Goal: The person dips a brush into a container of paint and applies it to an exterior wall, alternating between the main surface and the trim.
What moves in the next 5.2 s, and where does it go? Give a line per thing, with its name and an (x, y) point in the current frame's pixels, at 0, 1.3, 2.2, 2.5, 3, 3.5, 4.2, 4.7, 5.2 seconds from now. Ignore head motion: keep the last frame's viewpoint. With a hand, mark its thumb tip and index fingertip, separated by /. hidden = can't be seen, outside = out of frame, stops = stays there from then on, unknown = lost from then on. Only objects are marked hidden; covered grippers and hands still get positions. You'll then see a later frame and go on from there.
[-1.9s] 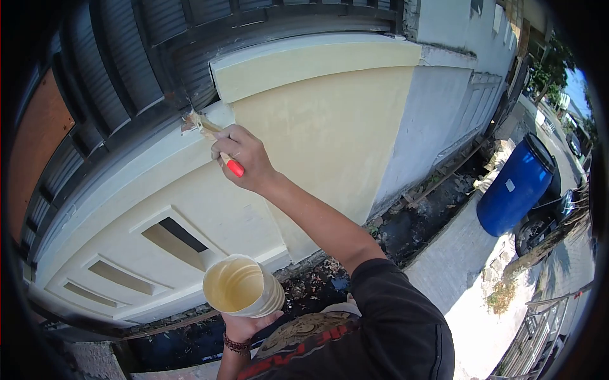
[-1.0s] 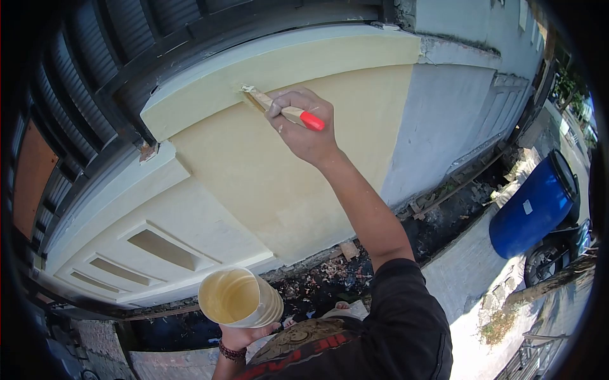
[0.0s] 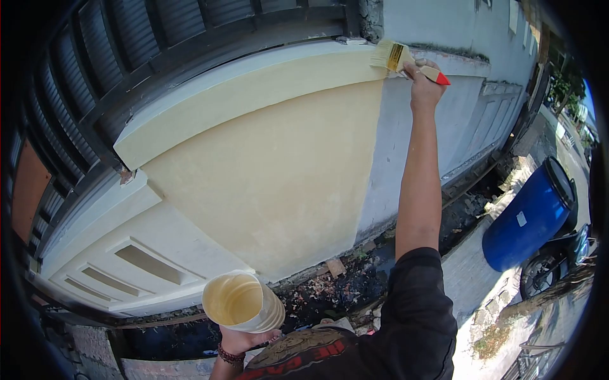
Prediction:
red-tipped wooden paintbrush: (409, 65) (354, 93) (367, 94) (184, 166) (206, 161) (231, 151) (136, 199) (149, 195) (177, 181)
cream plastic paint container: hidden (253, 299) (232, 315) (215, 328) (158, 338) (142, 340) (138, 342) stops
right hand: (406, 61)/(414, 61) (351, 96)/(360, 95) (363, 96)/(367, 93) (194, 176)/(185, 178) (205, 167)/(200, 167) (228, 153)/(227, 156) (141, 206)/(132, 206) (153, 199)/(146, 202) (178, 182)/(172, 187)

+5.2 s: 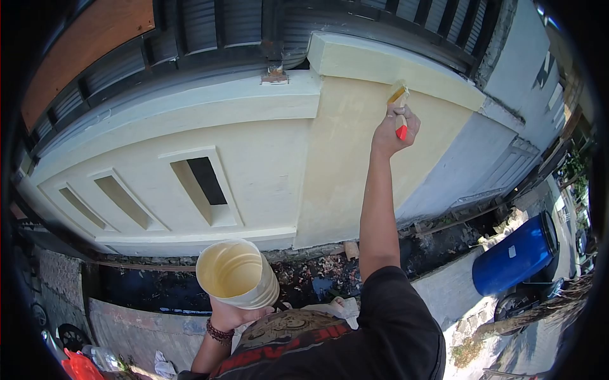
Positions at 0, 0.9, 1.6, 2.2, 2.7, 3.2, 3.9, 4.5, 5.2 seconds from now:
red-tipped wooden paintbrush: (400, 108) (408, 128) (429, 113) (452, 115) (433, 118) (448, 202) (397, 250) (342, 260) (371, 268)
cream plastic paint container: (237, 275) (292, 274) (336, 280) (358, 287) (373, 276) (381, 263) (327, 279) (236, 283) (281, 304)
left hand: (273, 315)/(245, 265) (324, 312)/(292, 264) (375, 311)/(341, 275) (389, 314)/(360, 282) (402, 303)/(371, 272) (410, 291)/(377, 256) (336, 320)/(314, 263) (246, 319)/(225, 266) (293, 332)/(262, 291)
right hand: (393, 109)/(395, 110) (401, 130)/(406, 135) (425, 117)/(431, 118) (448, 118)/(453, 120) (433, 125)/(439, 125) (448, 202)/(452, 203) (403, 253)/(405, 252) (350, 264)/(354, 261) (387, 269)/(384, 262)

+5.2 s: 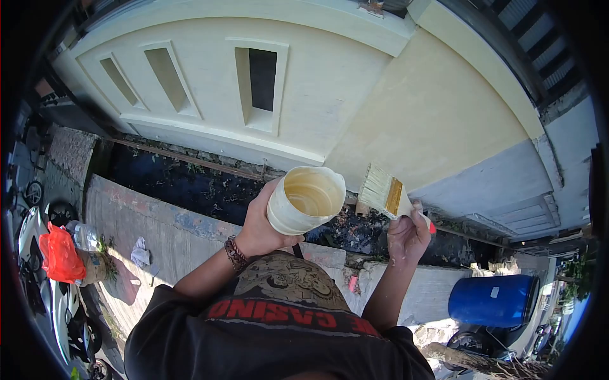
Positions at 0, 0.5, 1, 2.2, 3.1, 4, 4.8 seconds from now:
red-tipped wooden paintbrush: (402, 204) (450, 234) (383, 247) (332, 283) (311, 265) (304, 282) (323, 254)
cream plastic paint container: (305, 200) (332, 212) (309, 222) (295, 244) (282, 235) (281, 225) (294, 222)
left hand: (303, 237)/(293, 180) (324, 247)/(316, 188) (298, 244)/(293, 201) (289, 251)/(268, 223) (294, 240)/(241, 212) (286, 246)/(243, 207) (299, 269)/(277, 201)
right hand: (417, 212)/(417, 203) (462, 254)/(465, 233) (409, 238)/(410, 231) (318, 287)/(341, 264) (291, 278)/(310, 251) (319, 304)/(310, 297) (332, 296)/(330, 268)

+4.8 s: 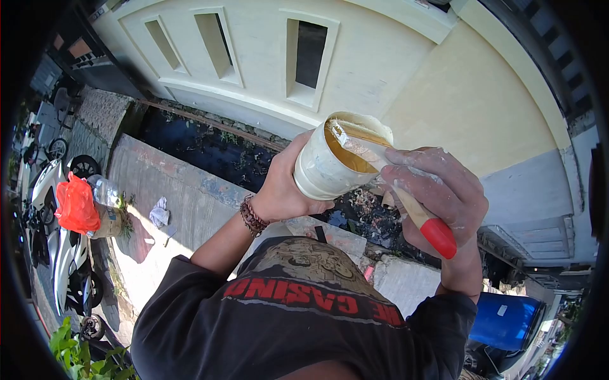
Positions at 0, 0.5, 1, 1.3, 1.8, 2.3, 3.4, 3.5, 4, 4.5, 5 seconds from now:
red-tipped wooden paintbrush: (379, 160) (375, 156) (380, 163) (378, 165) (393, 159) (376, 116) (392, 131) (389, 133) (385, 132) (383, 143) (395, 123)
cream plastic paint container: (341, 156) (336, 156) (334, 172) (339, 177) (348, 169) (349, 126) (343, 131) (340, 135) (340, 145) stops
left hand: (338, 208)/(327, 133) (335, 210)/(322, 135) (317, 195)/(324, 143) (321, 195)/(329, 146) (332, 203)/(340, 144) (332, 166)/(346, 110) (346, 148)/(338, 121) (345, 151)/(338, 126) (345, 161)/(338, 142) (341, 163)/(337, 144) (339, 164)/(335, 145)
right hand: (379, 218)/(387, 168) (382, 198)/(388, 164) (388, 167)/(390, 139) (389, 167)/(387, 143) (406, 173)/(412, 156) (384, 142)/(382, 117) (402, 133)/(398, 126) (396, 137)/(393, 130) (388, 139)/(390, 135) (385, 150)/(387, 148) (395, 133)/(402, 130)

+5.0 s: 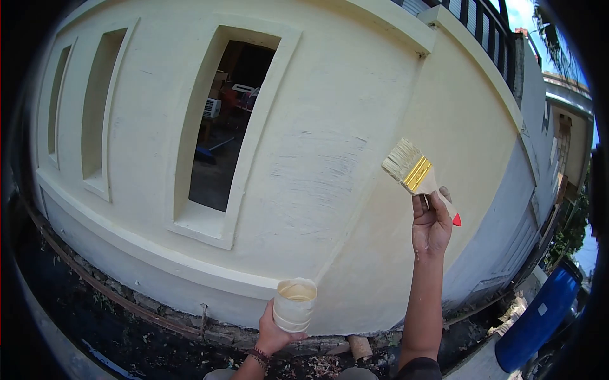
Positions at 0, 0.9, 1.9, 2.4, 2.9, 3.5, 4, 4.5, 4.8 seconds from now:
red-tipped wooden paintbrush: (424, 183) (419, 66) (423, 67) (423, 66) (408, 100) (409, 100) (391, 163) (398, 114) (398, 134)
cream plastic paint container: (294, 305) (257, 312) (249, 316) (247, 318) (246, 319) (256, 317) (257, 312) stops
left hand: (309, 334)/(286, 300) (292, 336)/(249, 309) (284, 341)/(238, 310) (285, 341)/(234, 311) (285, 343)/(233, 313) (293, 340)/(244, 310) (293, 335)/(249, 309) stops
right hand: (436, 197)/(439, 189) (416, 81)/(415, 72) (421, 79)/(417, 72) (421, 79)/(417, 72) (406, 113)/(403, 109) (411, 108)/(405, 104) (399, 165)/(392, 160) (396, 129)/(394, 127) (402, 134)/(401, 130)

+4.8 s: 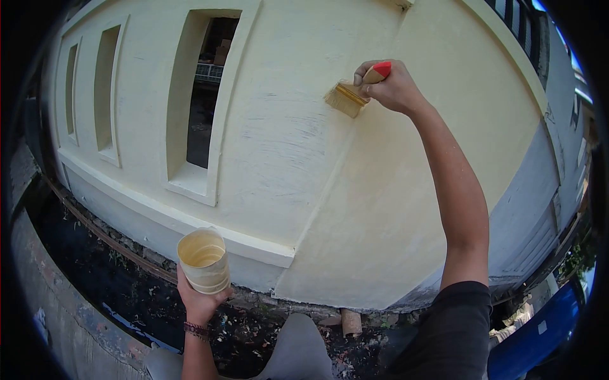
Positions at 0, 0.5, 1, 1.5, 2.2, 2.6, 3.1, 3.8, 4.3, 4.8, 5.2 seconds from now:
red-tipped wooden paintbrush: (359, 90) (319, 187) (346, 103) (365, 76) (395, 2) (376, 33) (340, 133) (296, 233) (285, 239) (303, 214) (311, 206)
cream plastic paint container: (204, 260) (207, 262) (215, 264) (214, 263) (207, 263) (211, 263) (220, 264) (224, 264) (235, 264) (234, 257) (240, 257)
left hand: (232, 289)/(197, 255) (236, 291)/(200, 256) (241, 294)/(209, 259) (241, 292)/(208, 257) (234, 292)/(199, 256) (237, 290)/(203, 257) (244, 291)/(212, 258) (242, 291)/(215, 258) (246, 289)/(225, 256) (245, 282)/(226, 249) (249, 281)/(230, 248)
right hand: (364, 90)/(363, 86) (321, 203)/(321, 202) (346, 123)/(342, 121) (366, 94)/(360, 91) (404, 9)/(396, 4) (379, 53)/(370, 53) (350, 135)/(346, 132) (306, 239)/(298, 239) (291, 246)/(286, 244) (301, 232)/(297, 229) (318, 210)/(314, 207)

